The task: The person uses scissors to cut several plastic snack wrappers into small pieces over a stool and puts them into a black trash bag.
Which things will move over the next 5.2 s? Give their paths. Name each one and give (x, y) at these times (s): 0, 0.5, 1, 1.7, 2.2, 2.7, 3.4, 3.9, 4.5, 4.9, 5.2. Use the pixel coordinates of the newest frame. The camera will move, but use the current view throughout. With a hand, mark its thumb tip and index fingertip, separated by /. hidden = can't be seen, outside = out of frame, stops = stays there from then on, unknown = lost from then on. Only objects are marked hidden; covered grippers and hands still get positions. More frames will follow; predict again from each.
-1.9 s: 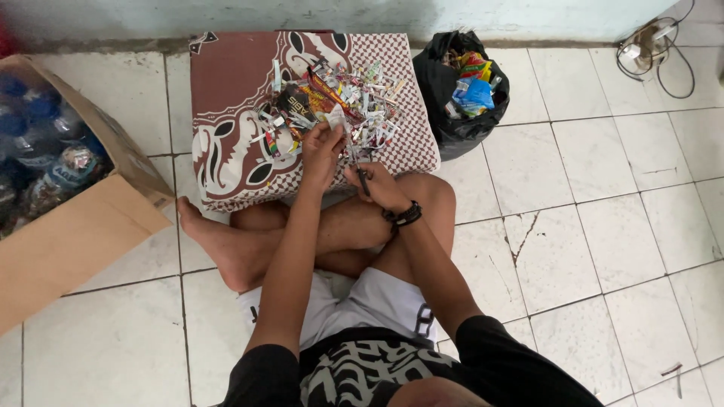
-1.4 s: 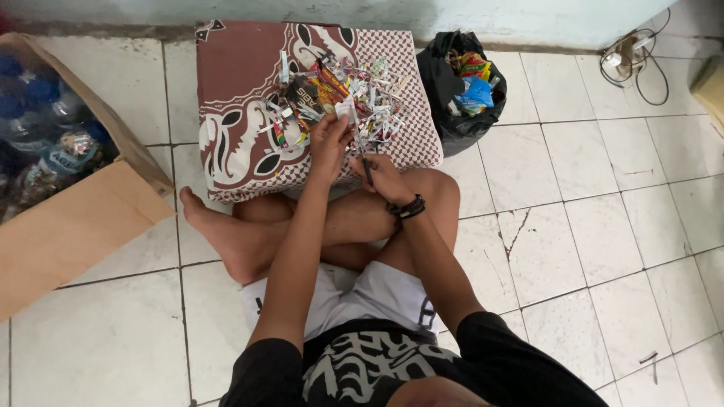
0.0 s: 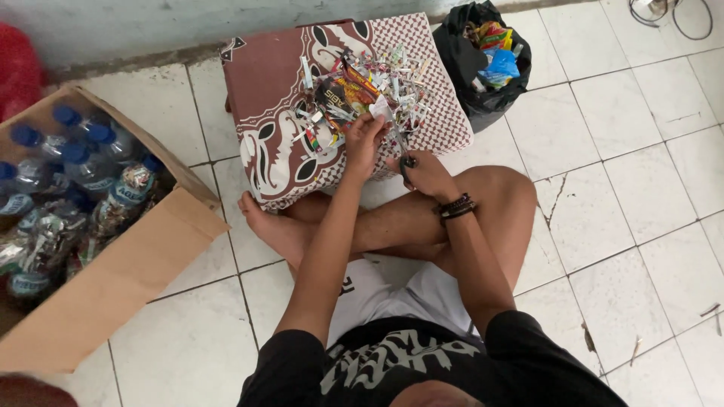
left hand: (381, 118)/(378, 118) (382, 116)/(377, 115) (372, 114)/(371, 110) (377, 116)/(377, 113) (379, 118)/(372, 105) (376, 113)/(369, 108) (371, 114)/(370, 108) (375, 113)/(374, 104) (386, 109)/(387, 104) (391, 109)/(384, 104) (388, 104)/(375, 100)
right hand: (387, 160)/(399, 175) (381, 158)/(393, 173) (384, 157)/(402, 174) (383, 160)/(399, 175) (379, 158)/(386, 169) (385, 153)/(389, 165) (388, 157)/(394, 168) (393, 155)/(397, 164) stops

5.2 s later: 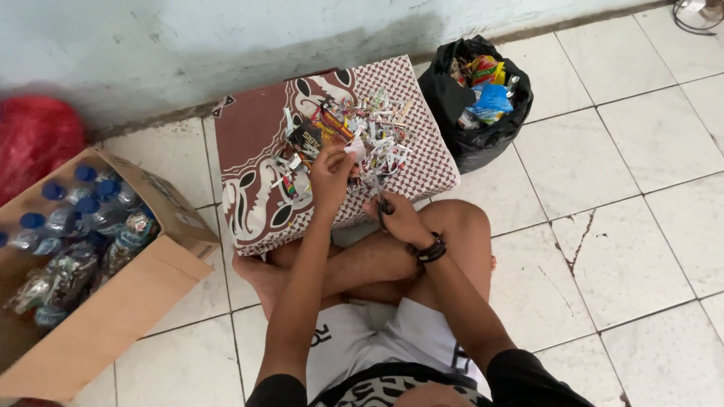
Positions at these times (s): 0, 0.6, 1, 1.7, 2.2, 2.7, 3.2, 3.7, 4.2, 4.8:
black-handled scissors: (379, 197) (372, 198) (369, 199) (358, 198) (363, 197) (365, 199) (372, 203) (365, 198) (370, 203) (373, 202)
small white plastic wrapper: (355, 148) (327, 151) (340, 153) (334, 155) (340, 158) (342, 159) (339, 162) (332, 156) (331, 160) (337, 158)
left hand: (353, 154)/(344, 149) (328, 165)/(328, 155) (341, 167)/(336, 156) (338, 166)/(330, 152) (342, 171)/(333, 149) (345, 173)/(338, 150) (340, 171)/(333, 154) (338, 163)/(326, 149) (334, 165)/(324, 149) (345, 168)/(328, 148)
right hand: (364, 205)/(371, 212) (359, 212)/(366, 214) (356, 207)/(361, 214) (352, 209)/(360, 216) (349, 202)/(367, 219) (355, 206)/(368, 222) (355, 210)/(361, 216) (352, 205)/(368, 215) (358, 206)/(370, 219) (360, 206)/(366, 216)

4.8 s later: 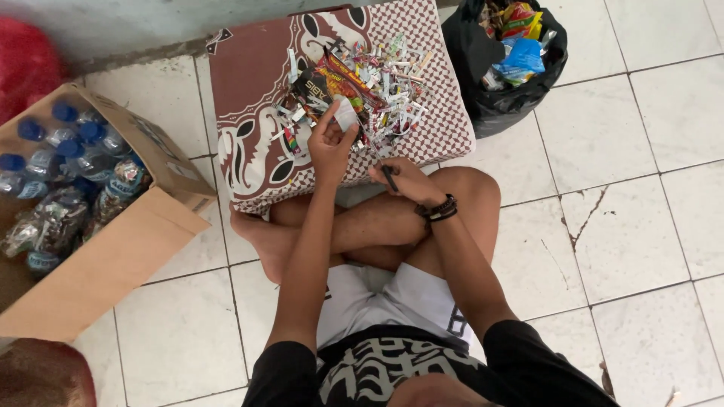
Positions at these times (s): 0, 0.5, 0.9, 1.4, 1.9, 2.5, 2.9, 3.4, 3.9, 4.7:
small white plastic wrapper: (345, 113) (347, 112) (355, 114) (356, 115) (356, 115) (350, 115) (351, 116) (353, 115) (359, 121) (361, 120)
left hand: (354, 125)/(336, 100) (350, 125)/(335, 100) (359, 129)/(344, 101) (358, 131)/(345, 104) (360, 131)/(346, 102) (358, 129)/(341, 100) (358, 131)/(340, 105) (358, 130)/(341, 103) (360, 134)/(348, 106) (364, 137)/(355, 110)

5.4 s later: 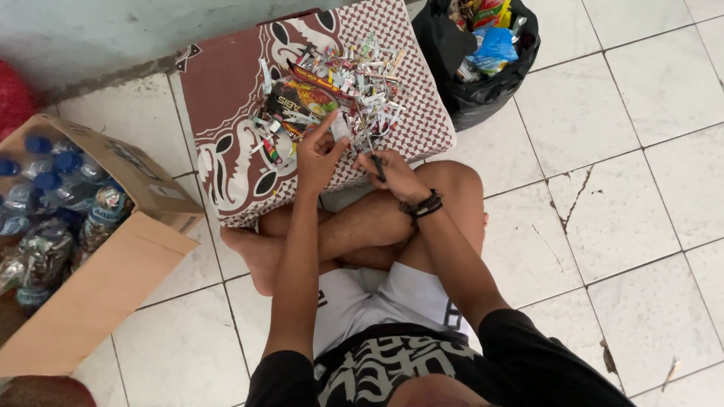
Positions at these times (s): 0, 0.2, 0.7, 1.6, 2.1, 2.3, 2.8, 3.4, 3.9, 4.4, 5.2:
black-handled scissors: (373, 156) (373, 155) (408, 133) (423, 108) (426, 113) (417, 113) (413, 125) stops
small white plastic wrapper: (340, 127) (334, 123) (330, 123) (333, 120) (334, 119) (332, 120) (322, 117) (323, 122) (310, 117) (313, 124) (314, 128)
left hand: (344, 140)/(333, 113) (336, 132)/(325, 109) (334, 136)/(321, 115) (335, 135)/(322, 111) (337, 136)/(323, 112) (334, 135)/(322, 112) (323, 125)/(313, 104) (318, 126)/(316, 109) (289, 122)/(304, 112) (300, 121)/(312, 112) (312, 125)/(317, 116)
right hand: (356, 153)/(362, 171) (357, 155)/(362, 172) (394, 152)/(408, 140) (414, 143)/(430, 115) (430, 151)/(416, 128) (412, 144)/(410, 131) (435, 351)/(354, 336) (504, 382)/(446, 359) outside (407, 133)/(409, 118) (406, 139)/(415, 128)

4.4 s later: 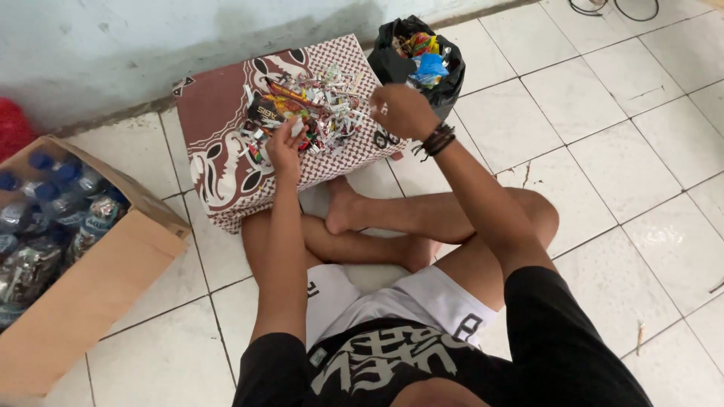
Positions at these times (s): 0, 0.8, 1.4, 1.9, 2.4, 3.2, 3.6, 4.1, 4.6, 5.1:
black-handled scissors: (381, 132) (381, 132) (376, 117) (380, 122) (379, 118) (380, 124) (378, 127) (374, 142) (345, 160) (338, 155)
left hand: (285, 123)/(295, 118) (296, 124)/(299, 118) (297, 122)/(304, 117) (296, 125)/(301, 120) (302, 128)/(304, 119) stops
right hand: (373, 114)/(373, 104) (375, 139)/(382, 130) (371, 134)/(381, 116) (377, 134)/(383, 117) (376, 130)/(380, 118) (384, 140)/(392, 124) (379, 145)/(390, 129) (371, 159)/(380, 139) (331, 172)/(343, 167) (329, 169)/(336, 165)

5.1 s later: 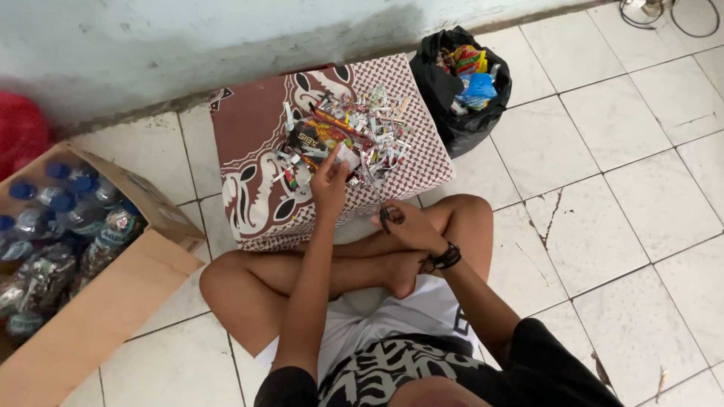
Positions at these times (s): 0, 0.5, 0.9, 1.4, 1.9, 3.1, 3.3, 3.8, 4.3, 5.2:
black-handled scissors: (381, 203) (379, 204) (379, 198) (378, 198) (377, 200) (379, 194) (380, 193) (380, 191) (380, 189) (387, 180)
left hand: (345, 165)/(338, 148) (346, 166)/(335, 148) (348, 169)/(336, 147) (350, 169)/(336, 147) (350, 169)/(336, 148) (351, 169)/(338, 147) (354, 171)/(340, 148) (356, 172)/(344, 148) stops
right hand: (371, 219)/(376, 210) (373, 219)/(372, 206) (378, 213)/(373, 201) (376, 211)/(371, 206) (374, 211)/(369, 204) (376, 207)/(373, 193) (377, 206)/(374, 190) (378, 202)/(373, 186) (377, 199)/(373, 185) (381, 189)/(379, 180)

